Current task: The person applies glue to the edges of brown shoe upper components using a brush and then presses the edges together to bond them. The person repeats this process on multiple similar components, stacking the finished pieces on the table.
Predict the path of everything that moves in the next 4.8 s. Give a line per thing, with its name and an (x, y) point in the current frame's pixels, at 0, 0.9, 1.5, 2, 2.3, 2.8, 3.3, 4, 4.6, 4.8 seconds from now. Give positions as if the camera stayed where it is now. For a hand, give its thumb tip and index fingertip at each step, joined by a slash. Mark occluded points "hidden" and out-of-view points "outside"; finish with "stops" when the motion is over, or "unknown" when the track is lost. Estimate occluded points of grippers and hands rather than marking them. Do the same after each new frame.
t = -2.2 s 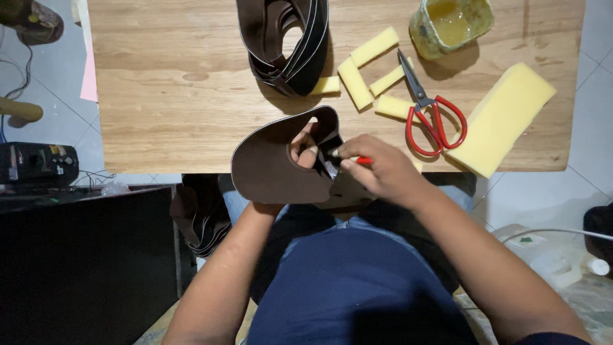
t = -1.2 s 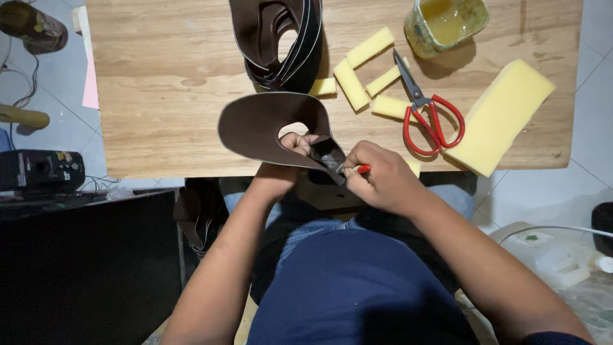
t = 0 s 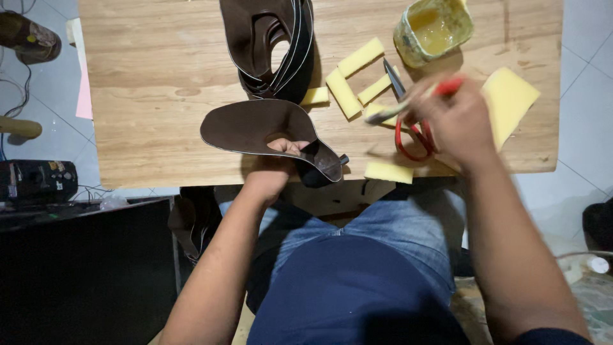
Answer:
brown shoe upper: (268, 133) (272, 135) (275, 134) (277, 142) (273, 130) (275, 126) (263, 159) (269, 174) (286, 189) (298, 203)
glue brush with red-tipped handle: (414, 103) (343, 160) (347, 165) (350, 172) (346, 165) (350, 158) (348, 171) (346, 168) (362, 180) (346, 178)
left hand: (299, 147)/(300, 156) (305, 147)/(305, 150) (306, 150)/(307, 149) (307, 151)/(307, 149) (307, 151)/(308, 149) (303, 158)/(307, 150) (305, 163)/(302, 163) (310, 172)/(306, 173) (316, 169)/(314, 163) (324, 174)/(319, 165)
right hand: (417, 94)/(420, 92) (341, 173)/(342, 161) (346, 176)/(347, 166) (350, 180)/(350, 174) (352, 182)/(340, 170) (351, 171)/(350, 158) (348, 184)/(343, 172) (350, 183)/(349, 174) (363, 192)/(361, 182) (346, 190)/(343, 180)

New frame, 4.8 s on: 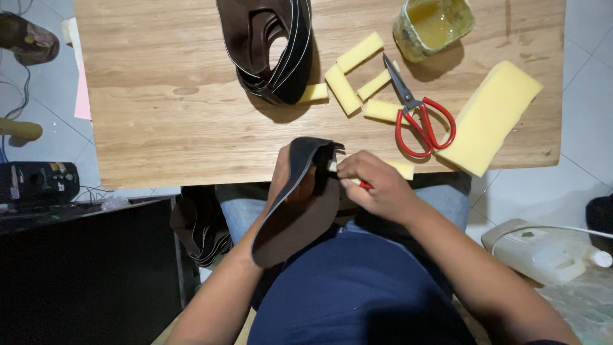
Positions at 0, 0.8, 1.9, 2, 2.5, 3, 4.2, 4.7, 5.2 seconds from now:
brown shoe upper: (299, 201) (284, 205) (274, 183) (272, 182) (279, 173) (281, 174) (301, 197) (299, 200) (311, 192)
glue brush with red-tipped handle: (347, 175) (348, 157) (355, 167) (351, 165) (347, 159) (390, 142) (447, 79) stops
left hand: (324, 172)/(319, 162) (306, 165)/(306, 151) (312, 173)/(316, 156) (311, 175)/(317, 157) (316, 171)/(323, 155) (316, 169)/(321, 151) (338, 200)/(349, 169) (339, 198)/(339, 176) (350, 203)/(343, 191)
right hand: (347, 187)/(344, 178) (345, 164)/(348, 155) (355, 175)/(359, 166) (347, 170)/(353, 163) (346, 162)/(351, 154) (386, 140)/(397, 140) (355, 179)/(358, 142) (525, 196)/(519, 137) (403, 175)/(398, 166)

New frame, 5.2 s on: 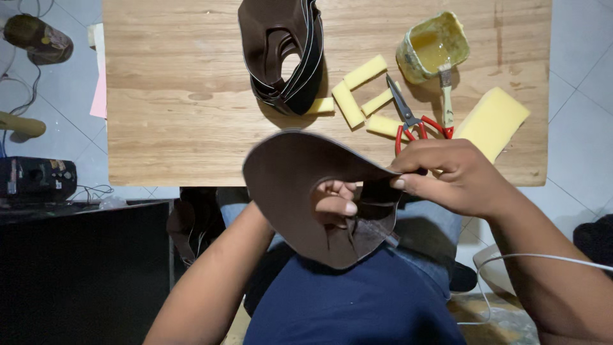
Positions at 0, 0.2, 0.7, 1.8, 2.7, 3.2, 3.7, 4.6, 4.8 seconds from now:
brown shoe upper: (314, 196) (321, 172) (381, 28) outside hidden hidden hidden hidden hidden
brown shoe upper: (272, 46) (272, 46) (272, 46) (272, 46) (248, 11) (294, 136) (285, 221) (274, 179) (275, 178)
left hand: (351, 209)/(345, 197) (347, 191)/(346, 187) (243, 117)/(245, 129) (261, 133)/(254, 141) (229, 30)/(218, 26) (338, 195)/(323, 167) (358, 207)/(343, 186) (306, 165)/(312, 148) (303, 166)/(309, 148)
right hand: (402, 184)/(398, 176) (401, 173)/(405, 171) (444, 37)/(445, 41) outside (423, 269)/(409, 237) (370, 172)/(370, 153) (370, 182)/(360, 188) (426, 110)/(440, 104) (442, 101)/(441, 95)

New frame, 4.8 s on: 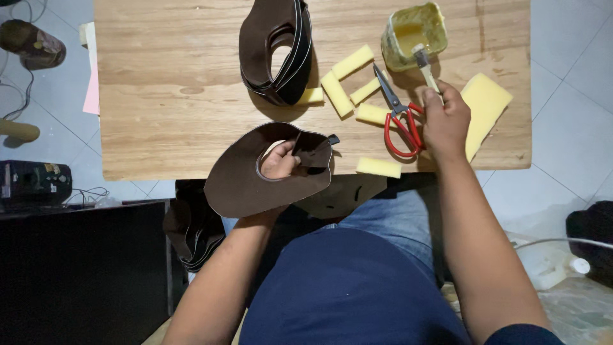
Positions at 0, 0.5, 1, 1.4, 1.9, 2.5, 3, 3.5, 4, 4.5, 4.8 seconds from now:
brown shoe upper: (268, 171) (271, 171) (272, 169) (270, 168) (270, 173) (272, 169) (270, 156) stops
glue brush with red-tipped handle: (430, 79) (460, 37) (440, 13) (383, 111) (344, 150) (338, 141) (429, 46) (461, 34) (327, 139) (320, 141) (327, 145)
right hand: (429, 90)/(428, 84) (481, 45)/(480, 35) (448, 13)/(446, 10) (392, 108)/(395, 102) (351, 151)/(350, 146) (338, 148)/(336, 144) (427, 60)/(430, 48) (451, 44)/(451, 38) (333, 145)/(330, 135) (326, 150)/(324, 139) (332, 150)/(334, 144)

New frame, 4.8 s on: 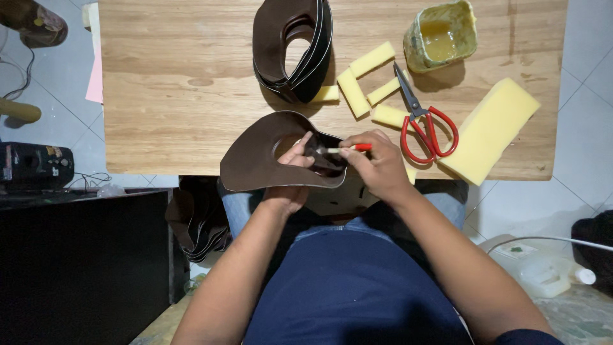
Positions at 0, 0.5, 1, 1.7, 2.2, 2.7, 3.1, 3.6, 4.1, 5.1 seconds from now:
brown shoe upper: (278, 151) (287, 166) (287, 167) (316, 179) (295, 176) (300, 189) (288, 195) (290, 196) (291, 193) (301, 192)
glue brush with red-tipped handle: (343, 149) (355, 142) (366, 143) (486, 29) (460, 56) (333, 141) (327, 146) (331, 151) (327, 153) (339, 152)
left hand: (312, 159)/(313, 131) (322, 165)/(320, 136) (320, 166)/(316, 133) (312, 155)/(304, 138) (304, 154)/(296, 154) (303, 148)/(296, 140) (283, 155)/(293, 146) (286, 158)/(292, 148) (288, 151)/(302, 146) (291, 155)/(298, 144)
right hand: (346, 152)/(348, 145) (351, 140)/(349, 143) (360, 138)/(358, 139) (477, 33)/(481, 32) (451, 61)/(451, 58) (328, 148)/(326, 139) (326, 155)/(324, 147) (328, 160)/(327, 154) (328, 160)/(328, 153) (334, 162)/(336, 154)

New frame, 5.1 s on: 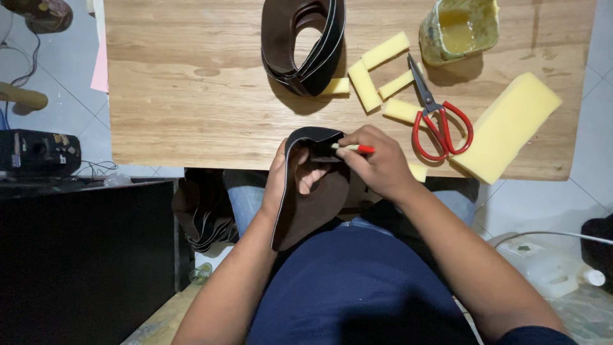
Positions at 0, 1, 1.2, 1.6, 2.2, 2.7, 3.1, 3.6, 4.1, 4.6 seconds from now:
brown shoe upper: (308, 187) (297, 185) (301, 187) (300, 183) (282, 160) (277, 158) (279, 162) (280, 163) (305, 179) (307, 180)
glue brush with red-tipped handle: (349, 148) (362, 155) (353, 154) (348, 148) (348, 149) (348, 148) (341, 145) (348, 148) (362, 130) (338, 147)
left hand: (299, 149)/(305, 137) (317, 174)/(314, 150) (316, 160)/(317, 148) (308, 152)/(316, 145) (308, 150)/(311, 143) (313, 156)/(315, 141) (320, 162)/(328, 143) (317, 163)/(323, 138) (323, 157)/(309, 128) (288, 124)/(286, 117)
right hand: (343, 157)/(345, 149) (356, 158)/(357, 156) (352, 157)/(353, 150) (341, 149)/(346, 142) (345, 159)/(344, 147) (344, 157)/(344, 146) (341, 154)/(339, 144) (340, 153)/(342, 147) (355, 139)/(356, 132) (336, 155)/(334, 144)

